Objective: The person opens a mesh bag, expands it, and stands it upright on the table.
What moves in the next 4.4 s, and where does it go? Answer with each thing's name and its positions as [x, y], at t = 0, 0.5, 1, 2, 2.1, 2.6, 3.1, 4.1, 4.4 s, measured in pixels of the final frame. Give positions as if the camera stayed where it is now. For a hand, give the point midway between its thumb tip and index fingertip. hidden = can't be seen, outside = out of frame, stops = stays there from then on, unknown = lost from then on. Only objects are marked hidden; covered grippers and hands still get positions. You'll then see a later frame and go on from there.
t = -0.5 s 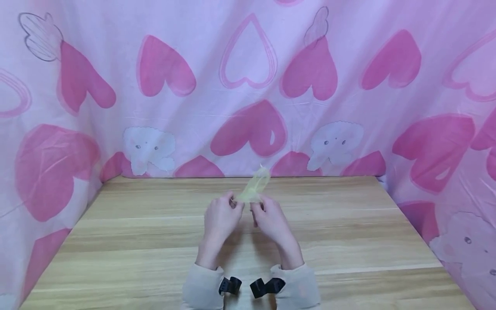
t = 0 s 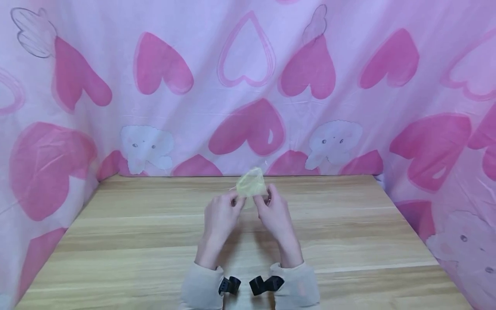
yellow mesh drawstring bag: [251, 184] [257, 185] [257, 202] [252, 197] [252, 196] [253, 203] [254, 207] [258, 190] [257, 190]
left hand: [241, 204] [244, 198] [252, 200] [243, 198] [245, 199] stops
right hand: [256, 196] [265, 194] [266, 202] [261, 204] [262, 205] [262, 208] [263, 203] stops

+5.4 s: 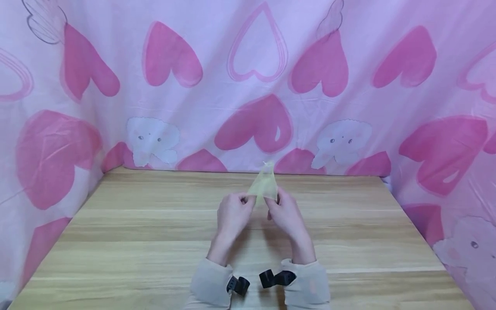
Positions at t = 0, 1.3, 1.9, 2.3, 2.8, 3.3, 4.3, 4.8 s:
yellow mesh drawstring bag: [263, 185] [249, 181] [248, 179] [253, 174] [264, 182] [263, 185] [264, 190] [263, 199]
left hand: [252, 203] [256, 193] [250, 188] [250, 186] [258, 196] [251, 189] [261, 194] [265, 201]
right hand: [265, 197] [257, 195] [256, 194] [260, 190] [278, 183] [278, 185] [272, 187] [269, 189]

